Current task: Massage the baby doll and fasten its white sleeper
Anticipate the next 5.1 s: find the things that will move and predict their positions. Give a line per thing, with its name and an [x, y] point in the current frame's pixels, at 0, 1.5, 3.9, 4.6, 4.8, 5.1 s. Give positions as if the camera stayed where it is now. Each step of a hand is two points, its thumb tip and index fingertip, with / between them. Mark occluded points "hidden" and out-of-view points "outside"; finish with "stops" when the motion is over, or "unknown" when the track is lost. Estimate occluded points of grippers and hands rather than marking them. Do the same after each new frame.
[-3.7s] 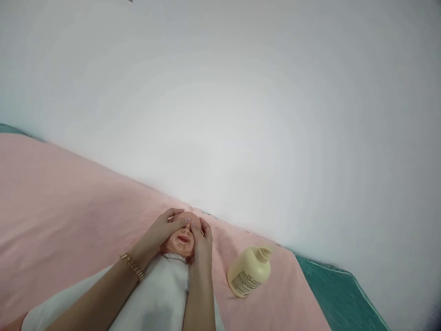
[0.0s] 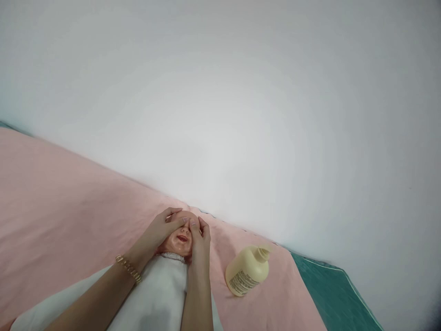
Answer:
baby doll in white sleeper: [160, 294] [160, 294] [160, 303] [163, 297] stops
left hand: [187, 217]/[183, 211] [186, 213]/[183, 211] [172, 237]/[167, 218] [174, 243]/[168, 221] stops
right hand: [194, 219]/[197, 216] [198, 219]/[197, 216] [193, 243]/[202, 228] [185, 245]/[200, 228] stops

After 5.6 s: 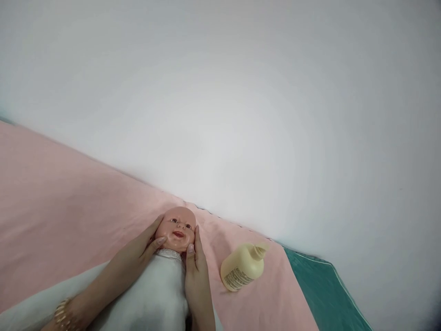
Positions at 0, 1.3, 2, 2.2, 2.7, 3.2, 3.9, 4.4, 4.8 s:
right hand: [193, 240]/[197, 225] [194, 238]/[198, 226] [188, 241]/[198, 224] [192, 240]/[198, 225] [182, 241]/[198, 224] [186, 241]/[198, 224] [188, 240]/[198, 225] [184, 242]/[198, 224] [191, 240]/[198, 225]

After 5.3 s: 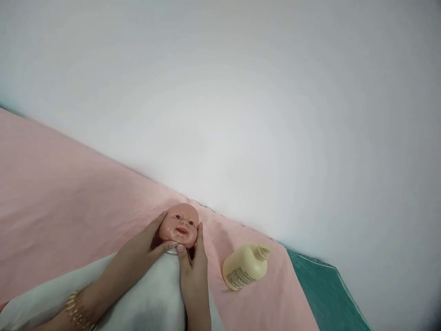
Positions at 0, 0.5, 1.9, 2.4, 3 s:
baby doll in white sleeper: [158, 291] [158, 291] [158, 292] [147, 305] [147, 305]
left hand: [172, 236]/[166, 211] [165, 230]/[164, 211] [166, 228]/[166, 211] [165, 226]/[164, 208] [258, 233]/[245, 250]
right hand: [184, 240]/[202, 221] [194, 237]/[201, 222] [195, 237]/[201, 222] [199, 243]/[199, 232] [284, 277]/[288, 249]

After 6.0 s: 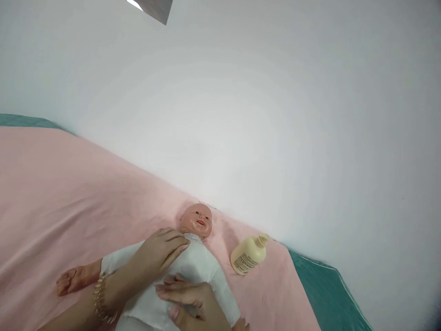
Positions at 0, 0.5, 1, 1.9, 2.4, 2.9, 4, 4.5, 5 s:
left hand: [183, 244]/[189, 248] [181, 249]/[190, 247] outside/[199, 329] [152, 296]/[173, 236] [147, 307]/[175, 236] unknown
right hand: [170, 301]/[156, 293] [173, 282]/[183, 249] [201, 272]/[206, 245] [161, 324]/[153, 288] [182, 275]/[197, 245] [198, 273]/[205, 253] outside/[146, 299] [176, 280]/[190, 247] [208, 274]/[211, 255]

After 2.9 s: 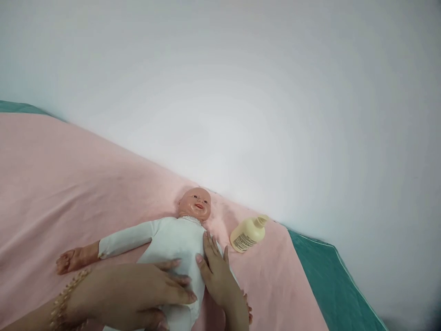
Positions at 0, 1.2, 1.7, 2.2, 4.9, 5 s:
baby doll in white sleeper: [175, 261] [175, 261] [175, 261] [175, 261] [175, 265] [174, 271]
right hand: [198, 252]/[205, 234] [145, 323]/[142, 276] [175, 258]/[189, 229] [208, 253]/[211, 235] [255, 269]/[245, 256] [253, 262]/[252, 253]

